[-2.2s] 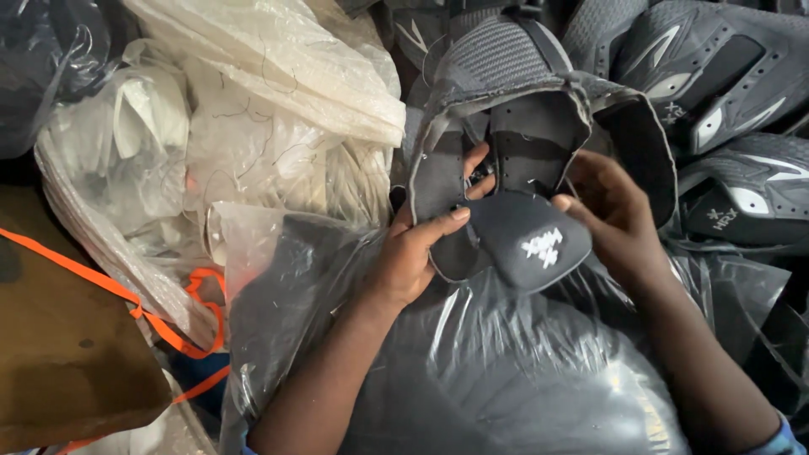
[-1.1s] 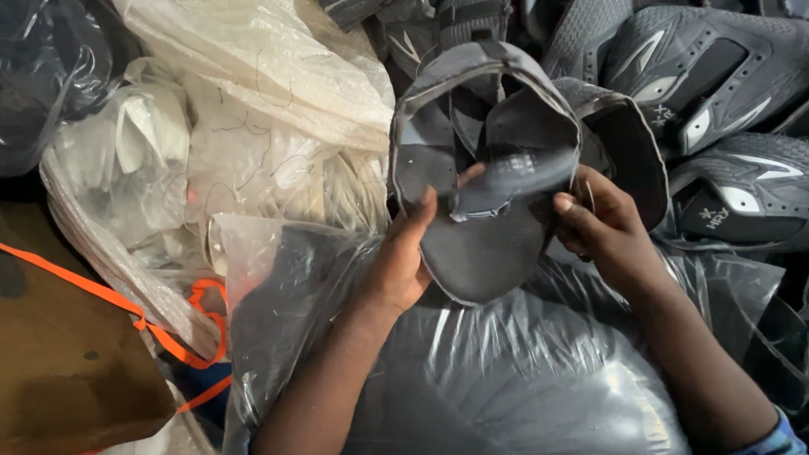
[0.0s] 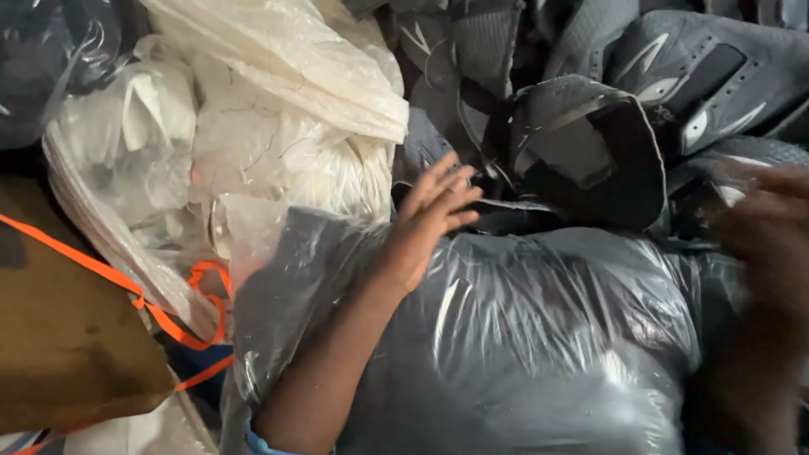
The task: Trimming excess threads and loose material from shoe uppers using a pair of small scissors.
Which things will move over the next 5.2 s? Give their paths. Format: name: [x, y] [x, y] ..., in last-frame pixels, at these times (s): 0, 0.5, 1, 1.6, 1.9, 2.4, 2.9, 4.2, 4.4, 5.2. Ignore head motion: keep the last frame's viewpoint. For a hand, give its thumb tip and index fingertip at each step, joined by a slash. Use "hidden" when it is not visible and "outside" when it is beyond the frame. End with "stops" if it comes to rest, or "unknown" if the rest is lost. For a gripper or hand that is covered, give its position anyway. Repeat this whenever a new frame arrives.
grey knit shoe upper: [506, 212] [504, 212] [608, 206] [461, 187] [490, 186] [511, 205] [511, 208] [484, 195] [509, 206] [526, 206]
grey knit shoe upper: [588, 154] [630, 154] [611, 189] stops
small metal thread snips: hidden hidden hidden [579, 229] [602, 189] [598, 192] [584, 203] [616, 186] [580, 209] [596, 241]
left hand: [455, 186]/[452, 155] [402, 171]/[426, 191] [534, 283]/[507, 182] [405, 211]/[410, 161] [438, 224]/[434, 152] [448, 194]/[417, 148] [502, 237]/[503, 229] [462, 198]/[420, 151] [509, 244]/[465, 170] [519, 237]/[442, 155]
right hand: [685, 246]/[664, 218] [550, 194]/[534, 175] [676, 177]/[682, 147] [569, 248]/[541, 224] [563, 209]/[564, 155] [555, 217]/[569, 144] [557, 226]/[581, 161] [618, 180]/[619, 151] [565, 219]/[563, 170] [559, 244]/[566, 213]

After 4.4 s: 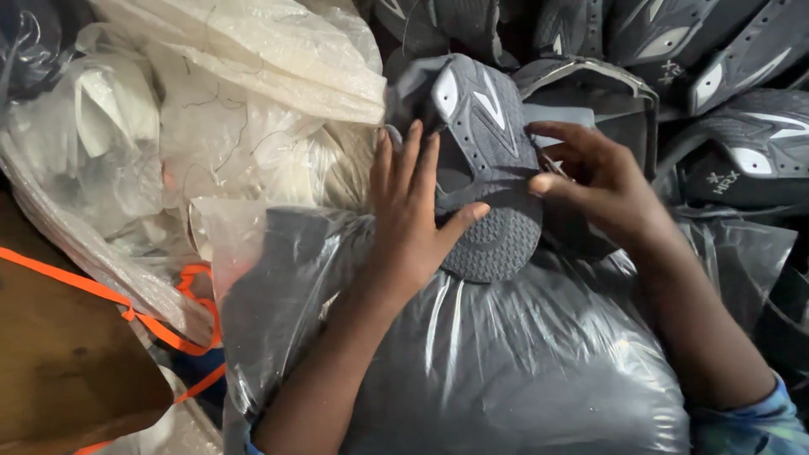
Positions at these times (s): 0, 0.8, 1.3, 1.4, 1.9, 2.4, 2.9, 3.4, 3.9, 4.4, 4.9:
grey knit shoe upper: [478, 171] [490, 169] [472, 176] [465, 203] [474, 247] [461, 250] [468, 255] [439, 252] [441, 250] [450, 223] [445, 150]
small metal thread snips: [556, 167] [573, 199] [612, 191] [605, 205] [549, 250] [575, 181] [535, 221] [518, 256] [525, 239] [521, 191] [548, 142]
left hand: [485, 210]/[431, 136] [488, 203]/[401, 122] [498, 215]/[475, 148] [500, 224]/[483, 159] [524, 242]/[513, 222] [501, 211]/[495, 208] [505, 216]/[499, 213] [325, 145]/[334, 156] [398, 167]/[391, 165] [415, 189]/[392, 107] [404, 239]/[324, 84]
right hand: [541, 178]/[537, 126] [537, 205]/[541, 173] [577, 171]/[574, 179] [570, 186]/[569, 190] [555, 256]/[532, 222] [569, 197]/[560, 165] [542, 236]/[540, 214] [514, 283]/[475, 229] [520, 263]/[491, 225] [512, 210]/[509, 177] [496, 167]/[493, 120]

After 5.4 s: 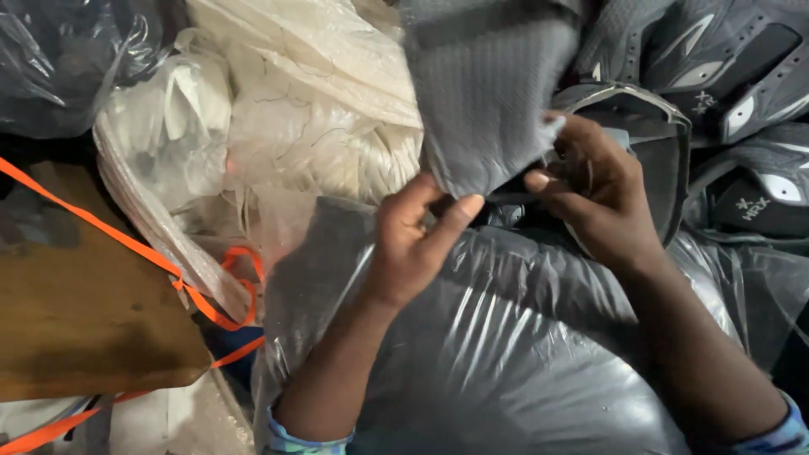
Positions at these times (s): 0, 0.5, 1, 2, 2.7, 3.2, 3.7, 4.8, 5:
grey knit shoe upper: [490, 95] [522, 130] [506, 123] [477, 159] [511, 147] [475, 178] [529, 162] [497, 175] [473, 158]
small metal thread snips: [584, 171] [602, 145] [578, 185] [566, 186] [657, 130] [601, 196] [628, 157] [589, 163] [547, 198]
left hand: [474, 204]/[475, 187] [440, 169]/[446, 168] [425, 164]/[425, 124] [497, 221]/[491, 202] [479, 199]/[490, 163] [410, 206]/[424, 203] [512, 253]/[518, 231] [468, 199]/[471, 207] [486, 200]/[497, 191]
right hand: [533, 180]/[540, 124] [544, 158]/[547, 118] [530, 206]/[529, 162] [538, 197]/[537, 148] [626, 129]/[604, 133] [573, 205]/[555, 186] [569, 180]/[559, 157] [556, 184]/[562, 129] [535, 211]/[531, 157]

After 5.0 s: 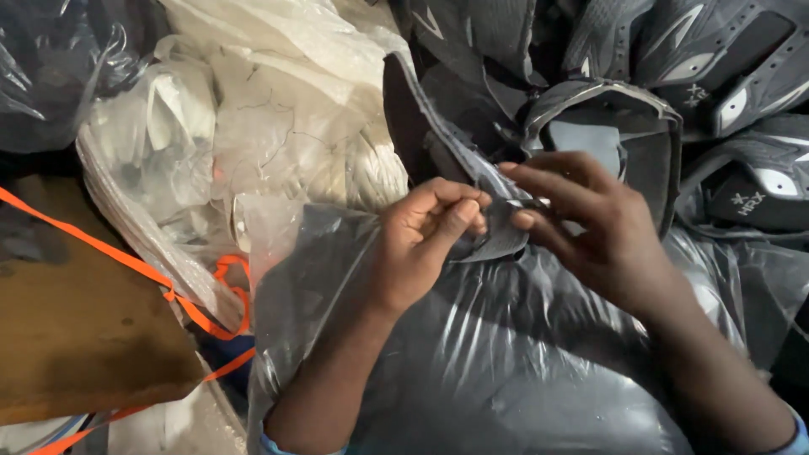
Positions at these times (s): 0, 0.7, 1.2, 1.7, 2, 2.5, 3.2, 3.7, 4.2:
grey knit shoe upper: [455, 164] [437, 158] [442, 183] [484, 168] [490, 163] [452, 172] [454, 175] [472, 182] [476, 184]
small metal thread snips: [531, 203] [519, 202] [511, 212] [576, 147] [619, 141] [578, 182] [575, 147] [467, 225] [471, 228]
left hand: [469, 206]/[481, 197] [514, 253]/[530, 252] [417, 164]/[378, 126] [395, 185]/[404, 141] [393, 169]/[403, 149] [404, 178]/[393, 139] [399, 182]/[414, 174] [412, 183]/[437, 179] [417, 190]/[437, 186]
right hand: [519, 217]/[513, 162] [529, 227]/[513, 191] [513, 227]/[497, 195] [552, 164]/[546, 124] [574, 157]/[569, 135] [577, 205]/[551, 191] [539, 169]/[561, 114] [483, 239]/[466, 208] [501, 246]/[488, 220]

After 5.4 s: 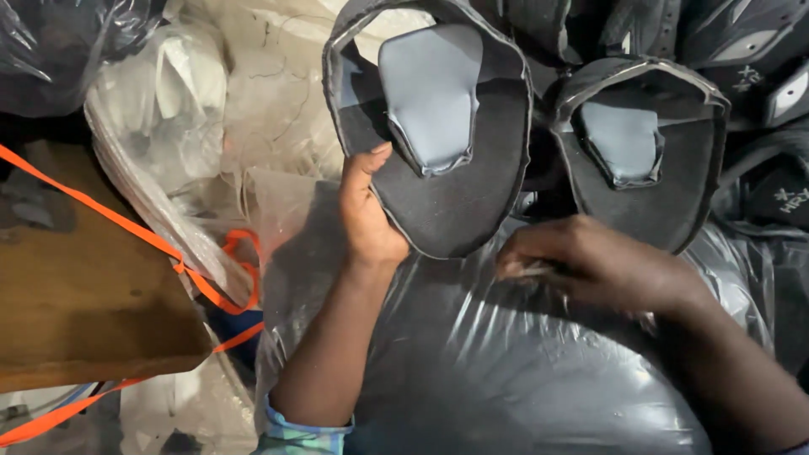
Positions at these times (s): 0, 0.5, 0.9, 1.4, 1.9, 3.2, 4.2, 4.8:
grey knit shoe upper: [430, 126] [475, 136] [476, 142] [544, 130] hidden hidden hidden hidden
grey knit shoe upper: [638, 154] [638, 154] [638, 154] [638, 154] [638, 154] [518, 156] [497, 188] [508, 210]
small metal thread snips: [537, 269] [591, 167] [583, 170] [654, 108] hidden [650, 169] [574, 197] [572, 186]
left hand: [376, 152]/[397, 137] [390, 154]/[446, 142] [410, 189]/[468, 163] [417, 136]/[449, 114] [450, 149]/[453, 106] [477, 174]/[475, 142] [489, 186]/[452, 153] [519, 199]/[501, 204]
right hand: [537, 285]/[504, 268] [547, 182]/[542, 173] [538, 185]/[540, 186] [650, 126]/[653, 138] unknown

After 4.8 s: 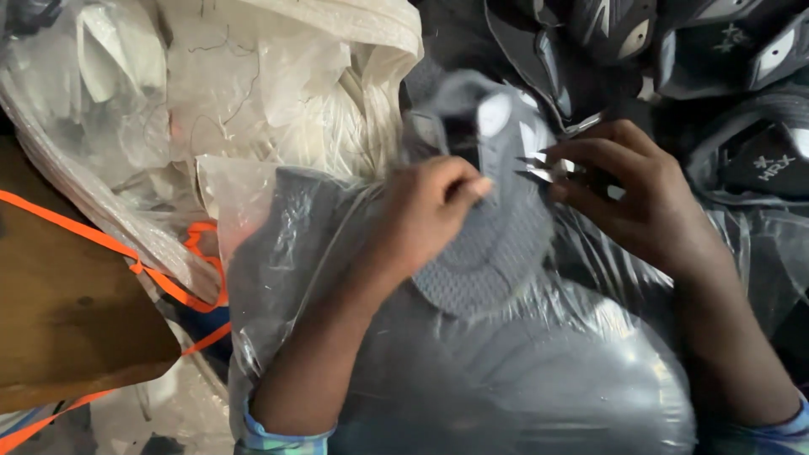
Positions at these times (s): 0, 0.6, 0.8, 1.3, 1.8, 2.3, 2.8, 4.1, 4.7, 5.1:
grey knit shoe upper: [478, 196] [493, 236] [492, 236] [489, 234] [488, 235] [483, 237] [587, 79] [522, 138] [603, 149] [589, 165]
small metal thread snips: [544, 168] [532, 242] [537, 242] [517, 238] [493, 238] [524, 211] [703, 133] [647, 162] hidden hidden
left hand: [490, 184]/[471, 189] [513, 205]/[495, 212] [519, 212]/[504, 219] [446, 249]/[439, 215] [476, 244]/[460, 237] [427, 156]/[411, 135] [511, 280]/[534, 183] [455, 177]/[452, 114] [512, 247]/[472, 166] [445, 238]/[427, 234]
right hand: [558, 191]/[555, 153] [539, 263]/[531, 232] [540, 260]/[530, 229] [524, 259]/[524, 227] [506, 258]/[500, 228] [526, 241]/[520, 181] [620, 146]/[656, 135] [594, 176]/[609, 113] [629, 209]/[638, 165] [600, 231]/[613, 200]

